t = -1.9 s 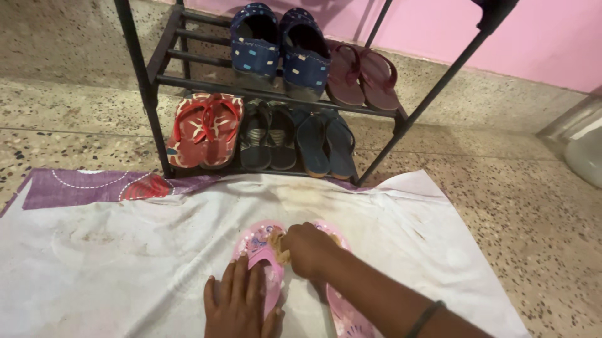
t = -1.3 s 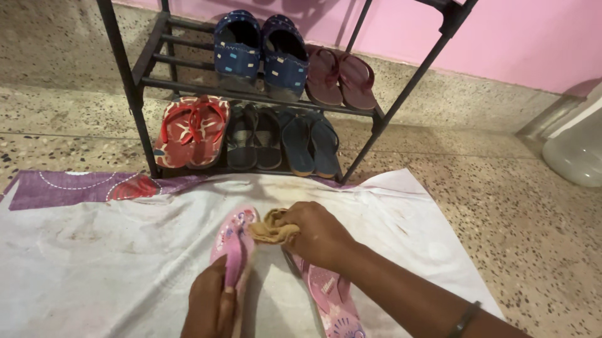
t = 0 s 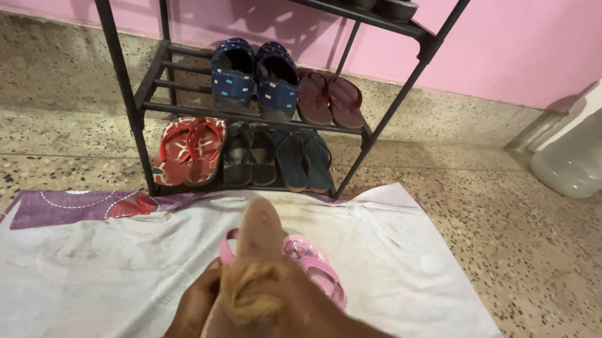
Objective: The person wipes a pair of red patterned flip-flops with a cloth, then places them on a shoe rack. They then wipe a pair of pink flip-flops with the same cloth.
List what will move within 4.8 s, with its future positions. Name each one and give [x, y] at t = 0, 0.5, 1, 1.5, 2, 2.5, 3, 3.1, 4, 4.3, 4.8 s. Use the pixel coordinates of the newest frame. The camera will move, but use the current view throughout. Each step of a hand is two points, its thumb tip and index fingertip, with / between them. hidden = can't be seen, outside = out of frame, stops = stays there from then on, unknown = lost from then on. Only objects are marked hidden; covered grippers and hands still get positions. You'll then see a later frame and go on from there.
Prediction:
pink flip-flop (left foot): [250, 268] [236, 255] [246, 251] [253, 258] [245, 257] [243, 258] [235, 260] [233, 260] [221, 256] stops
mustard-yellow cloth: [252, 293] [288, 248] [276, 322] [279, 187] [307, 241] [291, 259] [279, 204] [267, 202] [243, 258] [237, 258] [229, 271]
left hand: [225, 266]/[240, 257] [212, 261]/[229, 251] [221, 255]/[238, 246] [229, 262]/[243, 255] [216, 249]/[233, 249] [233, 203]/[247, 195] [218, 194]/[236, 194] [221, 194]/[228, 191] [205, 193]/[202, 181] [208, 192]/[205, 180] [203, 189]/[199, 183]
right hand: [272, 295]/[258, 284] [297, 259]/[286, 244] [283, 299]/[264, 300] [294, 211]/[284, 189] [320, 217]/[309, 201] [304, 235]/[285, 215] [310, 208]/[290, 181] [297, 215]/[281, 187] [273, 268]/[245, 256] [256, 275]/[237, 265] [247, 289]/[230, 273]

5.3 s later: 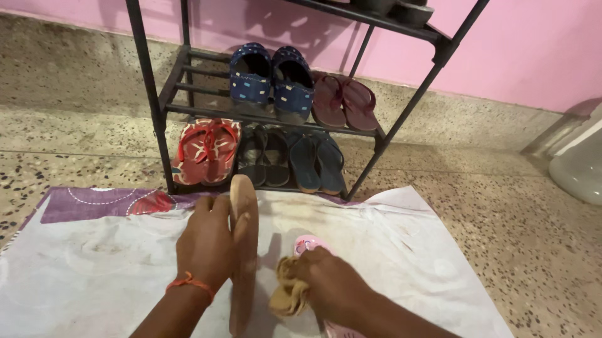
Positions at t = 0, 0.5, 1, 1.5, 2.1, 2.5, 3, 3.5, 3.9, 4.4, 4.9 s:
pink flip-flop (left foot): [243, 255] [266, 291] [262, 293] stops
mustard-yellow cloth: [289, 287] [302, 283] [264, 285] outside [261, 286] outside [272, 306] [275, 299] stops
left hand: [245, 217]/[229, 213] [270, 257]/[259, 255] [240, 281]/[242, 264] [236, 273]/[236, 267] [236, 279]/[236, 269] [218, 275]/[214, 259] [251, 251]/[249, 240] [252, 260]/[255, 247] stops
right hand: [310, 291]/[289, 277] [322, 285]/[297, 270] [277, 296]/[270, 283] outside [265, 312]/[259, 276] [301, 337]/[283, 330] [263, 337]/[261, 301] [256, 323]/[252, 272] [260, 304]/[257, 274] [275, 320]/[258, 288] [279, 317]/[256, 289]

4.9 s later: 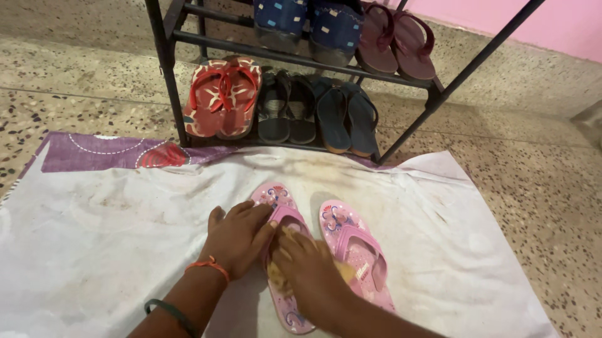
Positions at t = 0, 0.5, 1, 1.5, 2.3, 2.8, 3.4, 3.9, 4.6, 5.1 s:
pink flip-flop (left foot): [281, 255] [283, 261] [261, 267] [253, 267] [263, 272] [255, 260] [258, 261] [257, 263] [252, 266] [253, 269]
mustard-yellow cloth: [293, 263] [288, 335] [310, 220] [264, 242] [232, 217] [305, 178] [266, 201] [289, 227] [270, 243] [290, 295]
left hand: [272, 226]/[270, 209] [269, 240]/[265, 208] [272, 270]/[239, 222] [279, 283]/[236, 237] [281, 287]/[264, 253] [280, 287]/[258, 248] [281, 286]/[256, 245] [278, 285]/[229, 235] [277, 285]/[225, 231] [278, 292]/[218, 233]
right hand: [300, 284]/[276, 254] outside [318, 227]/[303, 210] [277, 271]/[261, 239] [245, 240]/[228, 222] [284, 191]/[277, 183] [264, 219]/[252, 202] [297, 245]/[277, 238] [284, 252]/[265, 232] [312, 283]/[291, 279]

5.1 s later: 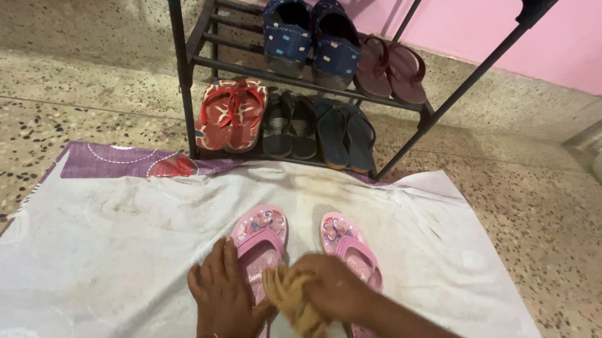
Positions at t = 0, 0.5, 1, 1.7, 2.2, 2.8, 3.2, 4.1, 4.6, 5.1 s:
pink flip-flop (left foot): [258, 274] [255, 273] [252, 271] [258, 276] [260, 287] stops
mustard-yellow cloth: [293, 299] [261, 282] [296, 270] [283, 320] [310, 273] [291, 275] [287, 264] [299, 245] [294, 264] [321, 245]
left hand: [281, 296]/[227, 239] [244, 277]/[228, 248] [245, 272]/[232, 245] [235, 257]/[235, 248] [288, 260]/[286, 240] [271, 246]/[265, 229] [261, 241]/[253, 227] [266, 239]/[277, 242] [279, 244]/[286, 238] [274, 243]/[283, 248]
right hand: [313, 288]/[293, 284] [268, 304]/[257, 271] [251, 283]/[245, 257] outside [328, 248]/[302, 248] [320, 254]/[308, 244] [304, 266]/[299, 250] [314, 246]/[309, 229] [309, 256]/[333, 207] [322, 246]/[330, 233]

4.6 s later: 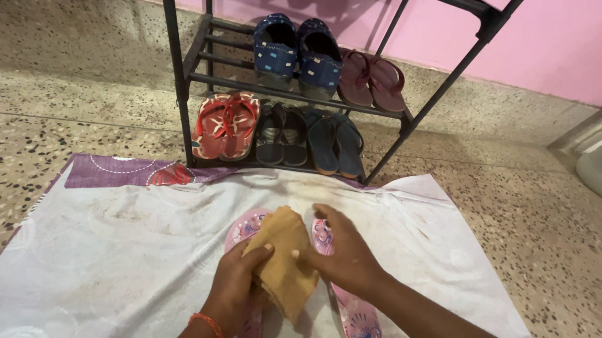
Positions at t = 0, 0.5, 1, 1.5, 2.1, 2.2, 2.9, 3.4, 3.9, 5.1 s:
pink flip-flop (left foot): [245, 274] [245, 274] [245, 274] [245, 274] [246, 257] [248, 253] [242, 247] [235, 246] [240, 259] [240, 270]
mustard-yellow cloth: [282, 261] [307, 243] [276, 263] [276, 266] [238, 297] [241, 296] [246, 295] [256, 256] [257, 257] [257, 251]
left hand: [268, 242]/[275, 238] [264, 244]/[273, 248] [253, 234]/[279, 228] [237, 232]/[253, 234] [251, 226]/[256, 231] [251, 229]/[252, 242] [251, 247]/[250, 242] [251, 236]/[249, 236] [248, 243]/[253, 229] [241, 311]/[224, 245]
right hand: [296, 253]/[318, 207] [308, 243]/[316, 232] [274, 265]/[279, 235] [282, 262]/[288, 246] [239, 327]/[244, 317] [245, 325]/[247, 314] [236, 293]/[243, 275] [232, 274]/[241, 257] [234, 278]/[240, 257] [256, 262]/[253, 235]

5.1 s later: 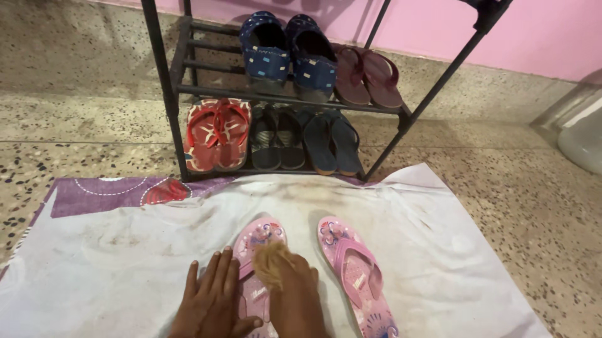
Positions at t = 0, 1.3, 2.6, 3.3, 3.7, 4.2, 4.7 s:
pink flip-flop (left foot): [256, 284] [257, 276] [256, 282] [273, 279] stops
pink flip-flop (right foot): [357, 277] [357, 277] [357, 277] [363, 276] [369, 279] [360, 277] [340, 283]
mustard-yellow cloth: [271, 263] [226, 241] [374, 277] [375, 275] [403, 323] [384, 321] [391, 252]
left hand: [258, 324]/[233, 258] [249, 299]/[250, 271] [292, 295]/[282, 239] [339, 288]/[356, 254] [342, 288]/[358, 250] [343, 275]/[332, 243] [334, 273]/[323, 245]
right hand: [271, 274]/[265, 247] [243, 251]/[233, 245] [390, 279]/[388, 272] [367, 299]/[359, 283] [396, 332]/[380, 318] [386, 311]/[370, 302] [401, 257]/[388, 246]

